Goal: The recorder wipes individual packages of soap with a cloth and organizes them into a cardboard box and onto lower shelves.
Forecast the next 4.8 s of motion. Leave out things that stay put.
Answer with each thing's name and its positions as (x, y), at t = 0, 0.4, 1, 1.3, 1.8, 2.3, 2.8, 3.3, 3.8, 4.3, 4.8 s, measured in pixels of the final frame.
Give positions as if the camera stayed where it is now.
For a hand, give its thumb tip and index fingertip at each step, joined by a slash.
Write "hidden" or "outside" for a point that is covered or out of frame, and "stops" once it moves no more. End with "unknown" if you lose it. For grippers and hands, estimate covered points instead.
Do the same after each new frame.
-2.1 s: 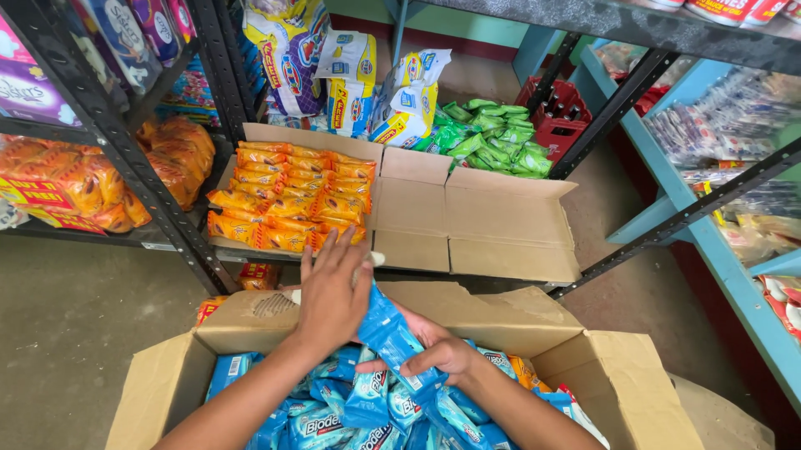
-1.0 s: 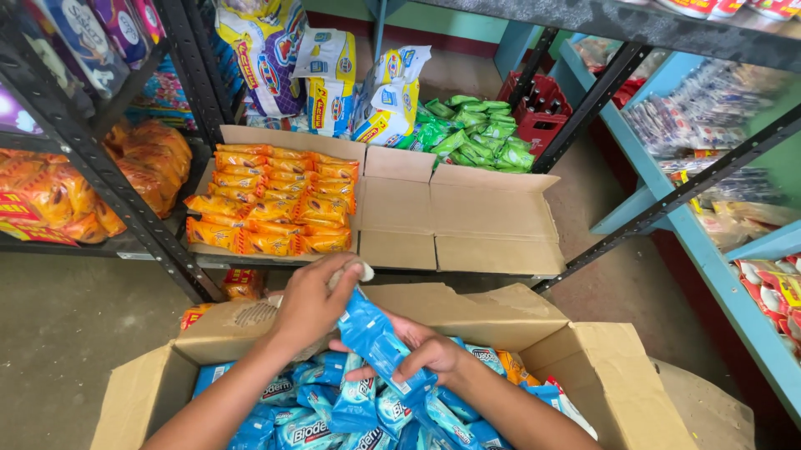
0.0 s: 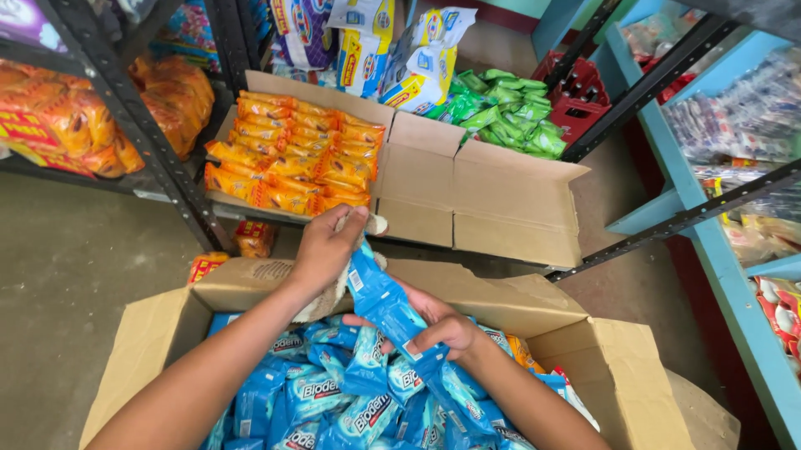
strip of blue soap packets: (392, 312) (392, 310) (391, 311) (392, 307) (408, 322) (391, 310) (391, 305) (401, 325) (376, 317) (385, 316) (377, 313)
white and brown striped cloth: (333, 285) (330, 285) (332, 288) (333, 290) (323, 271) (337, 288) (328, 283) (360, 252) (196, 257) (240, 270) (249, 273)
left hand: (365, 209)/(370, 231) (360, 207)/(368, 229) (360, 208)/(369, 231) (348, 206)/(363, 220) (410, 265)/(405, 254) (364, 224)/(371, 214) (324, 199)/(338, 208) (386, 245)/(381, 246) (347, 202)/(313, 209) (343, 227)/(321, 228) (384, 266)/(385, 237)
right hand: (411, 354)/(366, 273) (411, 350)/(375, 275) (409, 357)/(376, 261) (407, 353)/(377, 263) (405, 347)/(385, 258) (415, 354)/(372, 265) (416, 355)/(374, 265) (419, 358)/(371, 270) (422, 385)/(374, 303) (413, 350)/(346, 308) (386, 325)/(363, 284)

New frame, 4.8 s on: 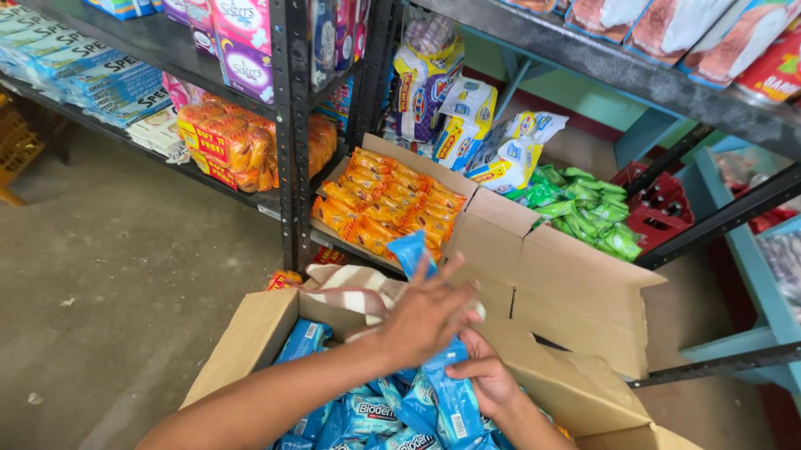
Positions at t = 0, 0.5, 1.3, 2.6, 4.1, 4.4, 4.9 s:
strip of blue soap packets: (446, 363) (452, 378) (467, 404) (469, 415) (462, 391) (474, 385) (468, 384)
white and brown striped cloth: (357, 291) (370, 288) (408, 297) (430, 304) (457, 294) (461, 325) (450, 315)
left hand: (470, 317)/(476, 291) (464, 301)/(463, 278) (487, 345)/(510, 321) (483, 380)/(504, 364) (474, 330)/(484, 316) (467, 357)/(477, 334) (451, 337)/(471, 337)
right hand: (452, 377)/(438, 332) (457, 389)/(445, 314) (468, 394)/(460, 331) (475, 407)/(464, 335) (466, 399)/(456, 313) (474, 406)/(447, 321) (478, 378)/(442, 329)

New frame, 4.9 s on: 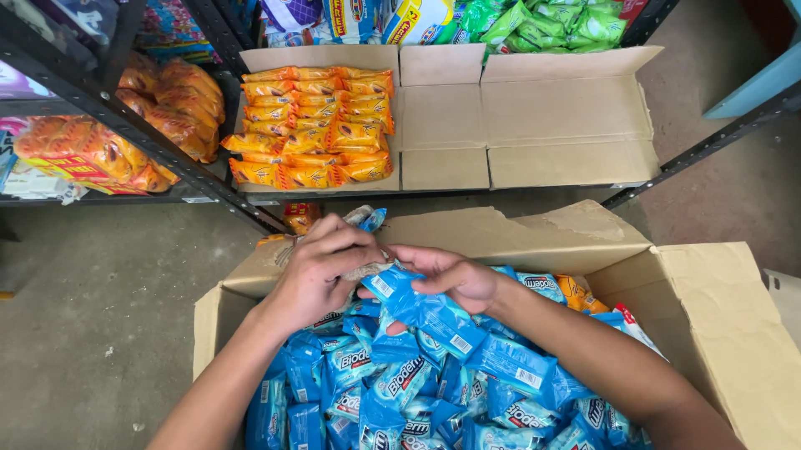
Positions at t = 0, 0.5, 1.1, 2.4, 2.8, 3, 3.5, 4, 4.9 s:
strip of blue soap packets: (411, 300) (420, 305) (416, 306) (407, 308) (409, 303) (418, 319) (397, 316) (342, 285) (396, 311)
white and brown striped cloth: (358, 244) (339, 230) (354, 222) (352, 227) (327, 260) (320, 245) (279, 249) (253, 306) (270, 280)
left hand: (372, 264)/(388, 257) (390, 308)/(401, 283) (384, 285)/(365, 282) (374, 272)/(343, 277) (300, 250)/(313, 247) (415, 286)/(389, 271) (374, 256)/(348, 260) (255, 212)/(240, 240) (265, 211)/(255, 228)
right hand: (420, 289)/(372, 253) (420, 235)/(370, 254) (431, 320)/(370, 259) (429, 322)/(369, 255) (428, 325)/(365, 254) (433, 335)/(374, 267) (411, 348)/(360, 273) (422, 331)/(390, 300) (396, 332)/(367, 286)

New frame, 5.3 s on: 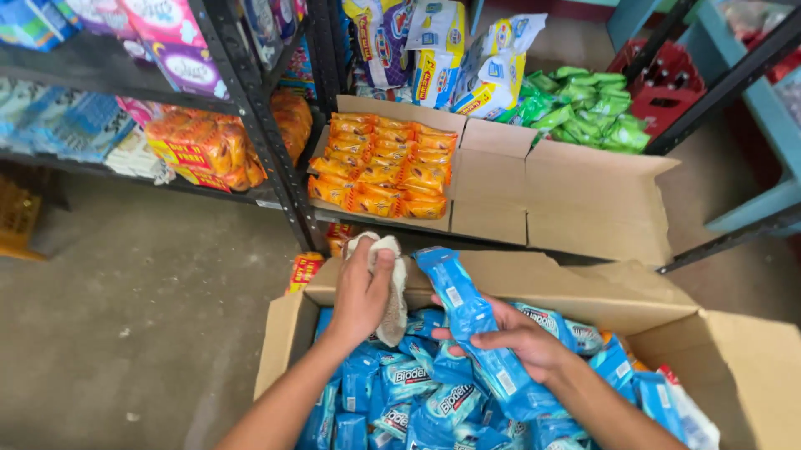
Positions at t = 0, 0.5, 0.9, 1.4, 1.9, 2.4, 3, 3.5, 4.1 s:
strip of blue soap packets: (471, 319) (492, 373) (507, 352) (486, 324) (478, 312) (493, 353) (484, 325) (496, 325) (474, 302)
white and brown striped cloth: (386, 285) (428, 272) (476, 265) (464, 242) (454, 232) (459, 237) (472, 246) (482, 259) (420, 230)
left hand: (388, 252)/(386, 260) (501, 319)/(494, 283) (481, 273)/(479, 259) (472, 246)/(465, 236) (465, 235)/(461, 218) (507, 285)/(514, 252) (477, 249)/(481, 233) (495, 267)/(494, 253) (448, 222)/(430, 219)
right hand: (473, 344)/(446, 296) (477, 351)/(459, 321) (512, 370)/(474, 307) (491, 348)/(459, 293) (478, 329)/(454, 275) (477, 332)/(465, 285) (479, 342)/(465, 276) (484, 341)/(464, 279) (522, 377)/(498, 312)

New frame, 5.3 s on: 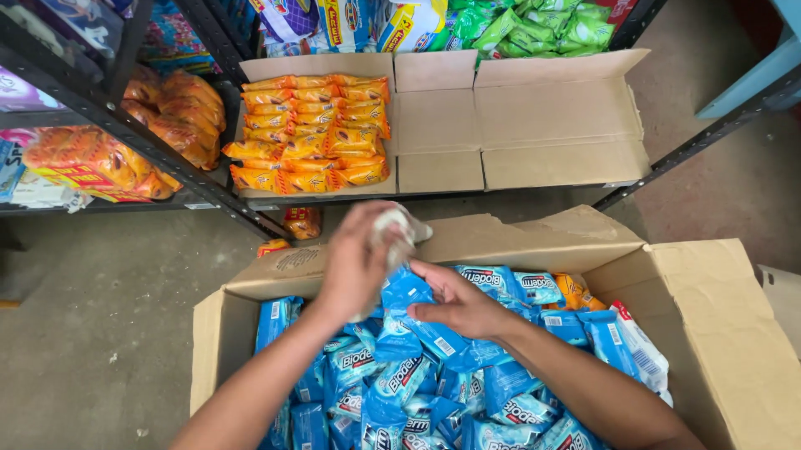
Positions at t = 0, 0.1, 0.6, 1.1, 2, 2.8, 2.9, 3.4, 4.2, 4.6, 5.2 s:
strip of blue soap packets: (418, 310) (414, 304) (411, 301) (414, 295) (446, 334) (382, 290) (376, 290) (395, 313) (412, 314) (451, 366) (447, 360)
white and brown striped cloth: (394, 234) (382, 229) (373, 230) (362, 244) (406, 240) (307, 256) (299, 259) (307, 276) (379, 230) (368, 264) (363, 258)
left hand: (394, 231)/(401, 218) (380, 218)/(390, 218) (384, 231)/(390, 222) (381, 222)/(382, 208) (431, 298)/(449, 266) (346, 228)/(329, 236) (334, 221)/(313, 234) (345, 208)/(338, 236) (385, 235)/(384, 220) (441, 326)/(442, 265) (429, 303)/(419, 251)
right hand: (406, 317)/(391, 275) (403, 318)/(383, 265) (405, 316)/(384, 268) (408, 320)/(387, 260) (433, 321)/(421, 288) (434, 370)/(416, 273) (431, 350)/(426, 324) (415, 353)/(385, 330) (399, 334)/(377, 278) (445, 337)/(414, 294) (425, 345)/(413, 307)

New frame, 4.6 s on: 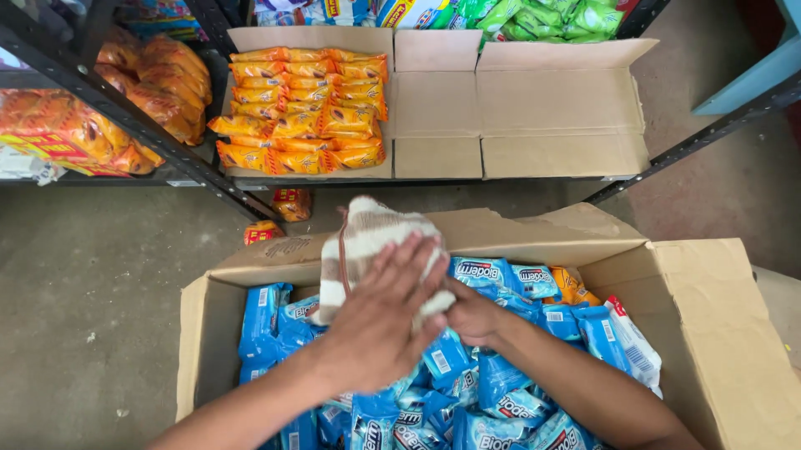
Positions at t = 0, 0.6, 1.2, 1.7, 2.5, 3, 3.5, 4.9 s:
strip of blue soap packets: (443, 356) (440, 351) (416, 307) (415, 308) (442, 219) (337, 188) (350, 192) (322, 224)
white and brown striped cloth: (369, 250) (363, 243) (366, 227) (393, 241) (340, 249) (315, 244) (289, 234) (277, 234)
left hand: (442, 318)/(445, 256) (429, 293)/(421, 239) (386, 238)/(398, 217) (398, 239)/(399, 238) (380, 249)/(371, 234) (345, 208)/(327, 203) (258, 181)/(285, 183) (290, 165)/(271, 175)
right hand: (439, 328)/(410, 282) (419, 334)/(409, 296) (408, 333)/(384, 275) (407, 333)/(383, 271) (560, 269)/(460, 172) (388, 141)/(314, 158) (322, 242)/(342, 255) (327, 258)/(357, 263)

